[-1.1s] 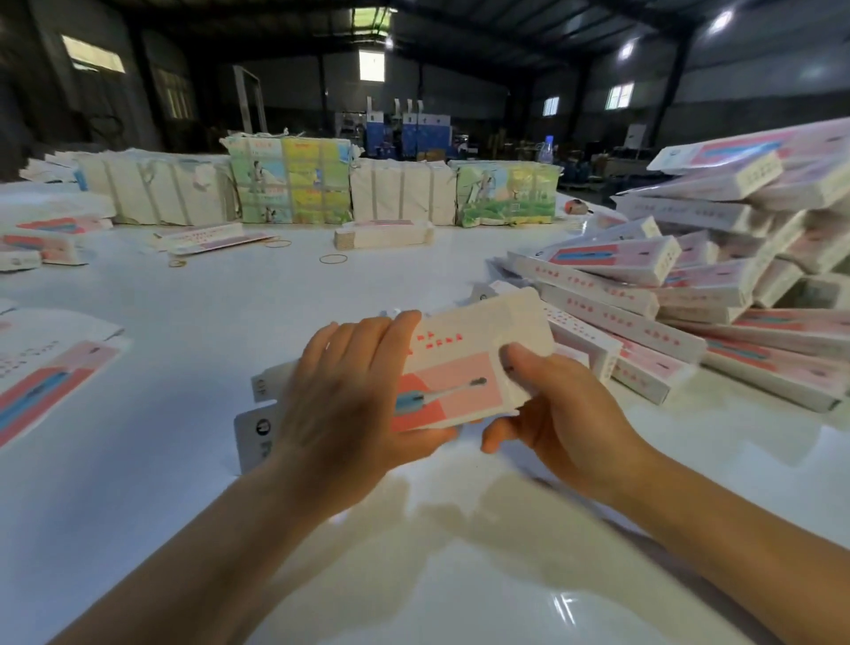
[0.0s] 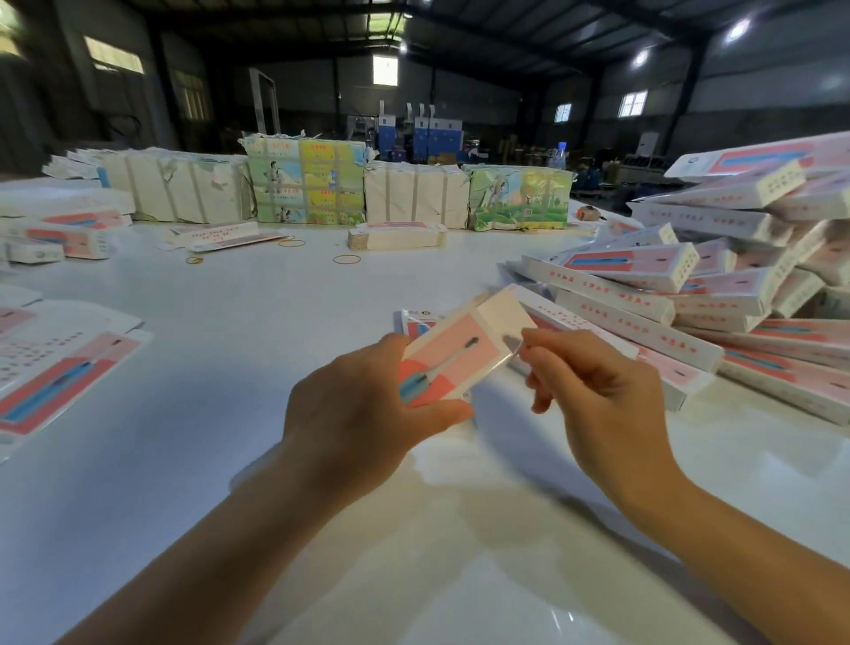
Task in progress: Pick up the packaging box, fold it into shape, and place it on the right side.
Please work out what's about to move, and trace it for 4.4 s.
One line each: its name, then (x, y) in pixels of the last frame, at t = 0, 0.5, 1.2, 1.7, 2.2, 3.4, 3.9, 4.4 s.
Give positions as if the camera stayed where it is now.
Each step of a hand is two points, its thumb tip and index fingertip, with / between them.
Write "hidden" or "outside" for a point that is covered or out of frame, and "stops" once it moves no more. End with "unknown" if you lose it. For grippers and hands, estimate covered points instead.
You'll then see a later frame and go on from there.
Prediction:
pink and white toothbrush box: (422, 375) (432, 405) (444, 398) (438, 408) (436, 403) (443, 407) (450, 405) (436, 403)
left hand: (466, 398)/(421, 347) (487, 435)/(444, 349) (509, 423)/(446, 357) (500, 433)/(451, 342) (499, 442)/(452, 328) (503, 456)/(454, 334) (504, 455)/(455, 340) (485, 444)/(428, 374)
right hand: (532, 348)/(520, 342) (500, 375)/(504, 319) (498, 355)/(504, 328) (499, 352)/(465, 359) (520, 351)/(485, 337) (503, 354)/(477, 320) (505, 370)/(472, 337) (464, 399)/(456, 330)

